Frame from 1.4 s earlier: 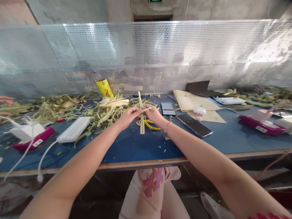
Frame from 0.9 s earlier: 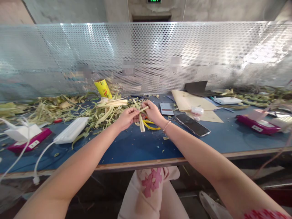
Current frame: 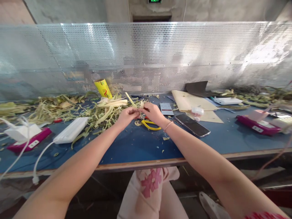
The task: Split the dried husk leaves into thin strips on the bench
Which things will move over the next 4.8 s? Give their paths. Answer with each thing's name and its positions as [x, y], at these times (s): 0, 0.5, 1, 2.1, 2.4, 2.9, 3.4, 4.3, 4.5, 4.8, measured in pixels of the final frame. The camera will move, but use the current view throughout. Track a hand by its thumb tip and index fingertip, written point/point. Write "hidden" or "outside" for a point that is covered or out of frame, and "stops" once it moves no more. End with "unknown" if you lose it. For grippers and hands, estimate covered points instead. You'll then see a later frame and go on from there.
pale dried husk strip: [136, 106] [137, 106] [137, 106] [137, 106] [137, 106] [139, 105] [137, 114] [137, 114] [138, 113] [139, 112]
left hand: [142, 113]/[139, 113] [139, 112]/[137, 113] [140, 112]/[138, 113] [141, 115]/[138, 115] [139, 109]/[139, 113] [141, 109]/[140, 116] [140, 111]/[137, 114] [137, 109]/[134, 114] [136, 110]/[136, 112] [137, 112]/[137, 108]
right hand: [140, 108]/[145, 113] [139, 107]/[140, 112] [142, 105]/[143, 105] [138, 110]/[136, 111] [138, 111]/[138, 111] [141, 104]/[138, 107] [135, 112]/[138, 113] [138, 111]/[144, 115] [138, 110]/[145, 113] [139, 109]/[145, 112]

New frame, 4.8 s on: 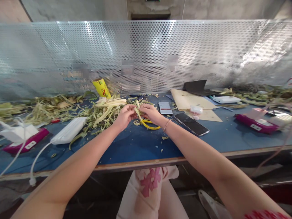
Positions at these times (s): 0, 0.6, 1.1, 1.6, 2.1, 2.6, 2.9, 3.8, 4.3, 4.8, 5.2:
pale dried husk strip: [137, 111] [138, 111] [134, 108] [133, 106] [138, 103] [136, 102] [137, 108] [132, 108] [129, 108] [133, 107] [140, 105]
left hand: [135, 111]/[135, 108] [137, 109]/[135, 111] [132, 106]/[131, 110] [128, 106]/[130, 109] [130, 105]/[130, 107] [129, 105]/[129, 107] [135, 105]/[132, 106] [130, 104]/[127, 106] [125, 102]/[123, 103] [129, 103]/[125, 104] [140, 109]/[137, 113]
right hand: [138, 109]/[144, 112] [138, 106]/[141, 110] [135, 107]/[138, 114] [138, 105]/[135, 108] [144, 99]/[142, 101] [141, 102]/[142, 109] [141, 103]/[147, 110] [134, 107]/[138, 115] [134, 106]/[135, 114] [137, 107]/[141, 112] [141, 103]/[144, 108]

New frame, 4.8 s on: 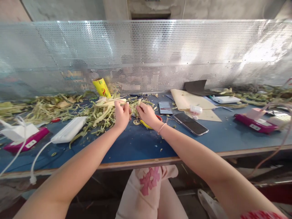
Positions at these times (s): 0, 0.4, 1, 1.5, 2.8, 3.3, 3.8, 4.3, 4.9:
pale dried husk strip: [133, 106] [140, 105] [141, 105] [132, 107] [132, 104] [135, 104] [134, 103] [136, 105] [136, 105]
left hand: [129, 102]/[124, 103] [140, 109]/[137, 112] [140, 113]/[139, 111] [132, 106]/[131, 110] unknown
right hand: [137, 107]/[141, 112] [141, 103]/[144, 107] [142, 102]/[145, 107] [135, 108]/[139, 111] [137, 103]/[137, 109] [140, 102]/[141, 106] [140, 103]/[142, 108] [138, 107]/[142, 111] [138, 107]/[142, 110]

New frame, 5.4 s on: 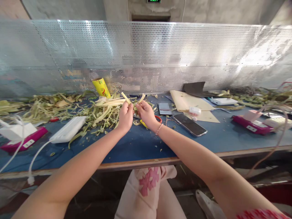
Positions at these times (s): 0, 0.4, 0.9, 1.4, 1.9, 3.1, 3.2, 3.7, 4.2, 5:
left hand: [134, 103]/[132, 108] [134, 105]/[132, 109] [130, 104]/[127, 109] [134, 105]/[131, 110] [139, 109]/[136, 112] [139, 108]/[133, 113] [138, 106]/[135, 111] [135, 107]/[137, 103] [138, 108]/[138, 107] [138, 106]/[135, 110]

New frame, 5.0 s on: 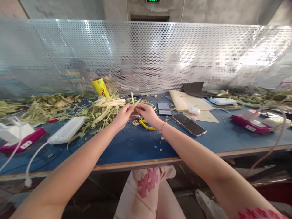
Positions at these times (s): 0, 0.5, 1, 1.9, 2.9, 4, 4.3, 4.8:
left hand: [137, 106]/[134, 110] [136, 108]/[132, 113] [136, 113]/[135, 111] [135, 109]/[133, 112] [135, 108]/[133, 113] [137, 109]/[133, 114] stops
right hand: [136, 110]/[135, 111] [138, 111]/[134, 112] [139, 109]/[136, 110] [140, 104]/[138, 106] [135, 110]/[138, 110] [140, 101]/[138, 108] [136, 106]/[138, 112] [138, 109]/[140, 110]

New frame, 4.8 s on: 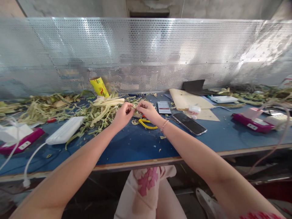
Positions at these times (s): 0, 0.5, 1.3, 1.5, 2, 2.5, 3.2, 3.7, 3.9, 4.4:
left hand: [135, 109]/[133, 108] [132, 105]/[133, 107] [137, 110]/[133, 110] [137, 109]/[132, 110] [136, 107]/[131, 110] [135, 107]/[132, 110] [128, 103]/[125, 107] [132, 104]/[130, 108] [131, 106]/[130, 109] [128, 104]/[127, 107]
right hand: [137, 108]/[139, 109] [137, 108]/[139, 110] [136, 108]/[138, 110] [137, 104]/[138, 105] [137, 103]/[136, 109] [136, 103]/[132, 107] [137, 103]/[133, 104] [140, 101]/[136, 103] [137, 104]/[132, 106] [136, 104]/[132, 105]

